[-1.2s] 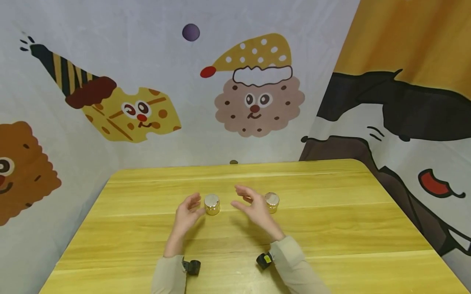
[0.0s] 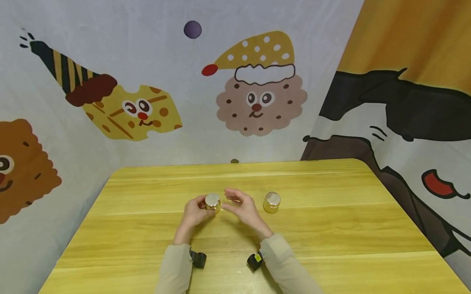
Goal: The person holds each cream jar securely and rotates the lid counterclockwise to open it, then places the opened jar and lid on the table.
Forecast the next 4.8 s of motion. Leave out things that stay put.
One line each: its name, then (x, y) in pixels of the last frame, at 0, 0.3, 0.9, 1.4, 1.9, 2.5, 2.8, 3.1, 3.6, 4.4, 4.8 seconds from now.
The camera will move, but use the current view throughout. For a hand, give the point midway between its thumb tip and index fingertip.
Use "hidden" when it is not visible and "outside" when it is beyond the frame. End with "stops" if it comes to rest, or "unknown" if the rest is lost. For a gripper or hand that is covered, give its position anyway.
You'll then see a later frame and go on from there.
gold cream jar body with white inner seal: (213, 207) (213, 207) (214, 205) (221, 200) (229, 201) (239, 203) (243, 205) stops
gold jar lid with white lining: (213, 200) (213, 200) (214, 197) (220, 192) (230, 192) (241, 193) (246, 194) stops
left hand: (213, 206) (214, 207) (216, 204) (223, 199) (232, 199) (242, 200) (246, 201) (249, 202) (249, 206) stops
right hand: (224, 198) (224, 199) (227, 197) (233, 194) (238, 193) (243, 194) (245, 196) stops

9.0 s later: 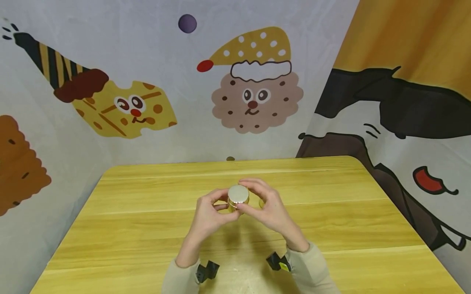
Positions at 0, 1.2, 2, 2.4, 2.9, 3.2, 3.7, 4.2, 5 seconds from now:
gold cream jar body with white inner seal: (235, 206) (231, 198) (222, 197) (217, 198) (214, 198) (210, 198) stops
gold jar lid with white lining: (238, 194) (246, 189) (257, 188) (265, 189) (273, 191) (284, 193) (298, 197) (303, 199) (305, 200)
left hand: (240, 203) (234, 201) (224, 200) (219, 200) (215, 201) (212, 201) stops
right hand: (238, 196) (247, 190) (258, 190) (266, 191) (275, 195) (286, 197) (300, 201) (303, 200) (306, 202)

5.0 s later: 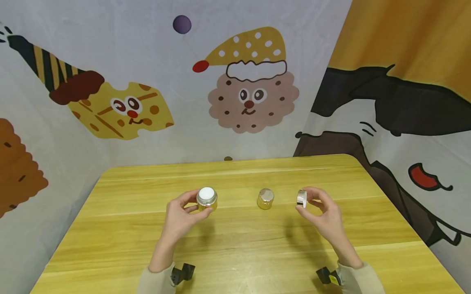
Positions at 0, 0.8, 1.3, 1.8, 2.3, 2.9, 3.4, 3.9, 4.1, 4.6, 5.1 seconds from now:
gold jar lid with white lining: (302, 198) (303, 200) (301, 204) (298, 213) (297, 221) (298, 223) stops
right hand: (303, 201) (303, 202) (300, 206) (296, 215) (296, 225) (297, 228) stops

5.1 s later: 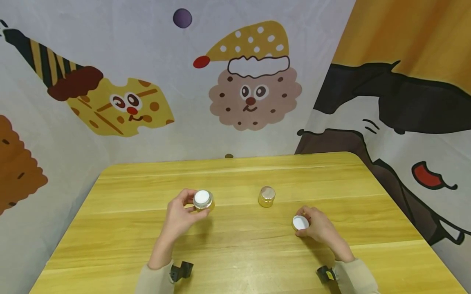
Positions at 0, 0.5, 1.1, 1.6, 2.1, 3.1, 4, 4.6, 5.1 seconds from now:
gold cream jar body with white inner seal: (203, 201) (202, 204) (201, 209) (200, 212) stops
left hand: (206, 204) (203, 210) (201, 214) (200, 217) (200, 218) (200, 220) (232, 194) (250, 194) (261, 197)

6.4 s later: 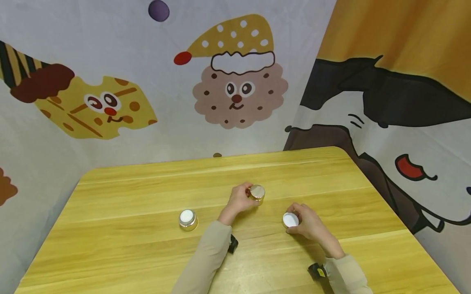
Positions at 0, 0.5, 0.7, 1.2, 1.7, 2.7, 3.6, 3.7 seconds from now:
gold cream jar with lid: (257, 194) (254, 195) (253, 194) (249, 191) (245, 185) (233, 173) (230, 163) (230, 163)
left hand: (259, 196) (257, 199) (256, 198) (251, 195) (247, 189) (236, 177) (233, 167) (233, 167)

